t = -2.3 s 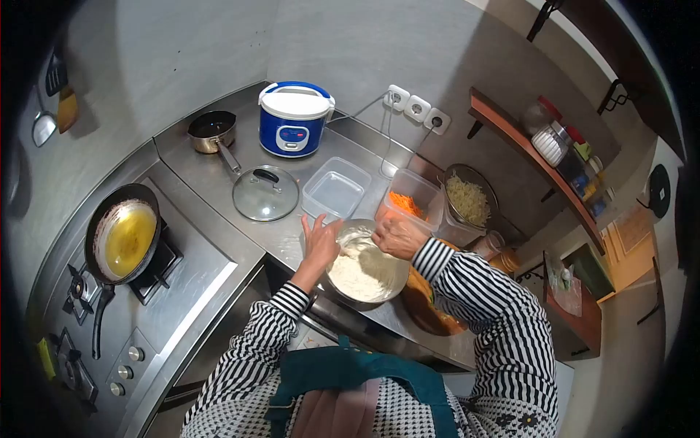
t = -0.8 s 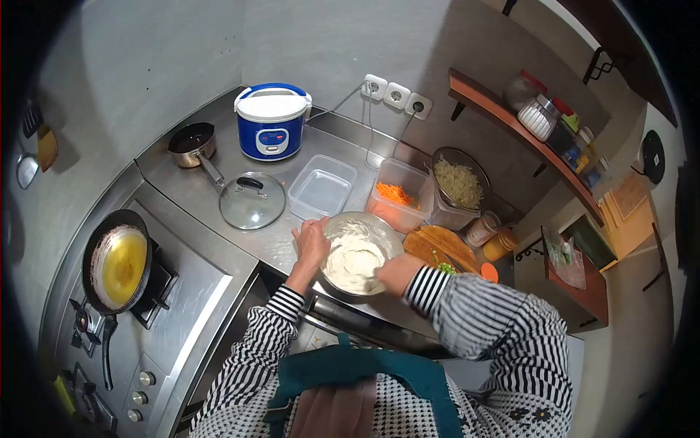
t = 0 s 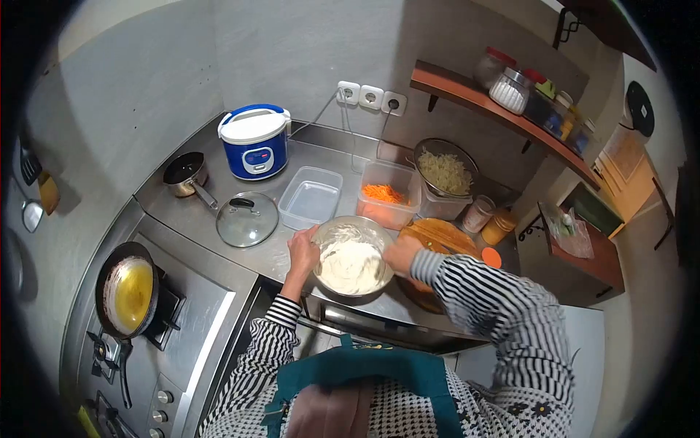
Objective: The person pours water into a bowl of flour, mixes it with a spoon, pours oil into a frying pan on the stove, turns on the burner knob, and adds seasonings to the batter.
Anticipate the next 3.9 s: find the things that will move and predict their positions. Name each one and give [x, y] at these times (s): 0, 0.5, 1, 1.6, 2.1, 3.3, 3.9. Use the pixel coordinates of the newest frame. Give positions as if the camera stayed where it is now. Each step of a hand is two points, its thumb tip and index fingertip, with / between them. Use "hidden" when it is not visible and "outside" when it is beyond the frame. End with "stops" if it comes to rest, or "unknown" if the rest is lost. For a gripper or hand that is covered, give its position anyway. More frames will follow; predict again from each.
steel mixing bowl of batter: [352, 257] [364, 249] stops
metal spoon: [378, 266] [371, 256] [395, 260] [392, 257] [396, 258] [380, 232] [385, 238]
shallow clear plastic water container: [311, 198] [311, 198] [310, 202] [297, 191] [303, 184] [310, 195] [317, 201]
left hand: [312, 244]/[316, 227] [293, 221]/[287, 226] [288, 210]/[280, 201] [260, 201]/[257, 177] [259, 186]/[261, 156] [290, 215]/[283, 202] [318, 235]/[302, 231]
right hand: [387, 267]/[386, 263] [398, 262]/[399, 260] [418, 270]/[421, 268] [416, 267]/[417, 266] [417, 265]/[420, 265] [405, 235]/[404, 232] [400, 233]/[397, 230]

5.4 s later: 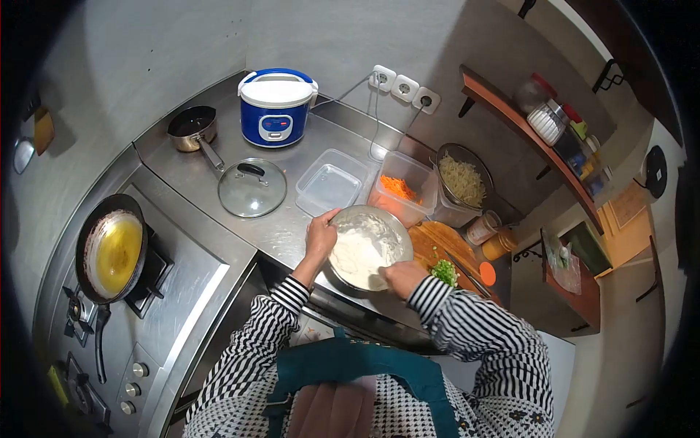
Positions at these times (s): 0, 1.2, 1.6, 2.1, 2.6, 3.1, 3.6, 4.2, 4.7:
metal spoon: [374, 272] [401, 251] [374, 274] [372, 271] [388, 274] [398, 248] [403, 254] [430, 292] [460, 336]
left hand: [332, 226]/[336, 212] [334, 225]/[338, 210] [338, 224]/[341, 212] [337, 223]/[340, 211] [335, 225]/[340, 211] [335, 227]/[342, 212] [336, 222]/[338, 208] [558, 381]/[582, 384] unknown
right hand: [387, 276]/[386, 273] [417, 254]/[413, 251] [393, 280]/[388, 273] [389, 277]/[385, 268] [399, 275]/[398, 270] [402, 261]/[403, 258] [412, 260]/[411, 259] [513, 176]/[513, 169] [593, 217]/[602, 204]

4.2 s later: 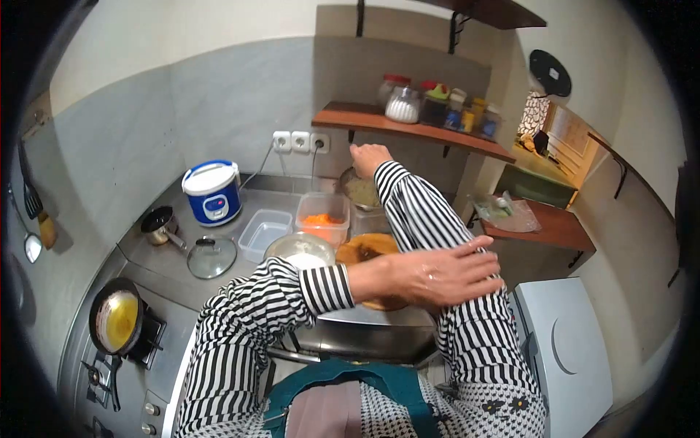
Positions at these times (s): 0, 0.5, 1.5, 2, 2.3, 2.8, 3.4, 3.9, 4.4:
steel mixing bowl of batter: [300, 253] [300, 253] [300, 253] [300, 263] [297, 262] [298, 270] [296, 268] [306, 262] [306, 262]
metal spoon: [328, 272] [343, 288] [343, 288] [320, 264] [296, 258] [291, 265] [306, 272] [308, 258] [309, 259]
left hand: [464, 293]/[500, 283] [540, 426]/[574, 419] [302, 176]/[294, 168] [270, 265]/[267, 252] [268, 265]/[270, 250] [264, 269]/[265, 254] [258, 262]/[254, 254] [154, 409]/[146, 401] [157, 407]/[147, 405]
right hand: [359, 162]/[360, 157] [440, 147]/[451, 132] outside [323, 256]/[327, 258] [311, 259]/[312, 258] [311, 263]/[310, 261] [322, 264]/[321, 263] [328, 249]/[329, 245] [329, 249]/[333, 245]

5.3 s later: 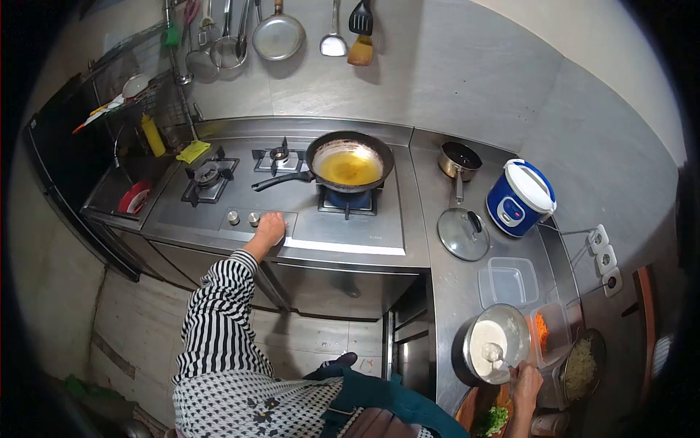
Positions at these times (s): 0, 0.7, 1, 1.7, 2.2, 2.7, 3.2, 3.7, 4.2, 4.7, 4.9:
steel mixing bowl of batter: [495, 344] [495, 344] [495, 344] [495, 344] [497, 345] [487, 334] [484, 329] stops
metal spoon: [498, 357] [499, 360] [499, 361] [515, 341] [491, 361] [498, 352] [491, 333] [473, 333] [496, 355] [497, 371] [497, 371]
steel sliding cabinet door: hidden hidden hidden hidden hidden hidden hidden hidden [407, 409] [407, 409] [406, 431]
left hand: [287, 225]/[276, 219] [287, 224]/[277, 219] [286, 224]/[277, 219] [453, 297]/[451, 279] [484, 312]/[498, 303] [479, 298]/[493, 291] [476, 295]/[491, 289] [476, 293]/[492, 286] [481, 291]/[496, 283] [379, 367]/[391, 352] [301, 390]/[312, 377]
right hand: [515, 371]/[520, 373] [515, 375]/[520, 377] [514, 378]/[519, 380] [526, 358]/[527, 355] [503, 372]/[503, 369] [504, 361]/[503, 358] [497, 344]/[497, 344] [484, 344]/[485, 340] [500, 360]/[500, 362] outside outside

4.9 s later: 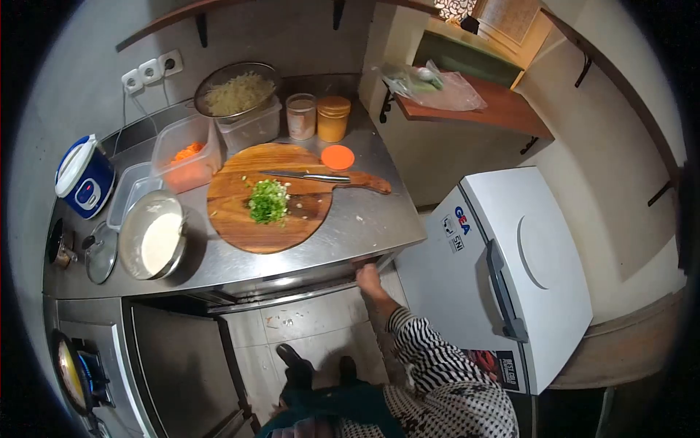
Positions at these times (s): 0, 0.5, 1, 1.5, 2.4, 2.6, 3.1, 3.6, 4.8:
steel sliding cabinet door: [317, 280] [308, 282] [231, 283] [238, 283] [250, 284] stops
plastic oil bottle with blue cap: hidden hidden hidden hidden [335, 297] [315, 356] [161, 414] hidden hidden
left hand: [294, 402]/[277, 393] [310, 406]/[295, 400] [309, 408]/[295, 402] [302, 403]/[287, 398] [314, 397]/[301, 388] [286, 376]/[266, 354] outside/[105, 425] unknown
right hand: [356, 270]/[357, 262] [352, 255]/[360, 248] [278, 285]/[284, 271] [348, 267]/[355, 256] [331, 304]/[341, 285] [324, 365]/[318, 331] [162, 416]/[115, 378] unknown

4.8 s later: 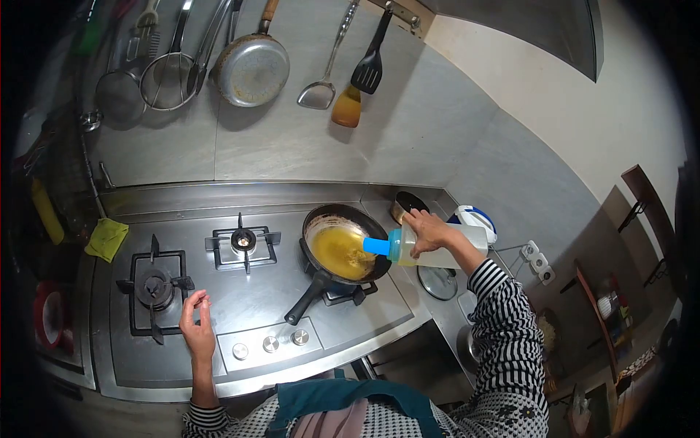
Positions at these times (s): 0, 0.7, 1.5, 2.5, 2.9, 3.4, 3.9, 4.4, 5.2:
plastic oil bottle with blue cap: [433, 245] [436, 244] [433, 242] [428, 235] [429, 223] [476, 365] outside hidden hidden
left hand: [203, 303]/[203, 293] [205, 300]/[206, 292] [200, 301]/[202, 293] [200, 305]/[200, 296] [255, 312]/[247, 289] [488, 374]/[492, 344] outside/[395, 431] outside/[368, 428] [451, 384]/[450, 385]
right hand: [416, 257]/[407, 222] [419, 256]/[409, 223] [416, 255]/[403, 220] [412, 246]/[404, 210] [433, 210]/[451, 189] [465, 380]/[495, 353] outside [443, 436]/outside [435, 418]/[444, 417]

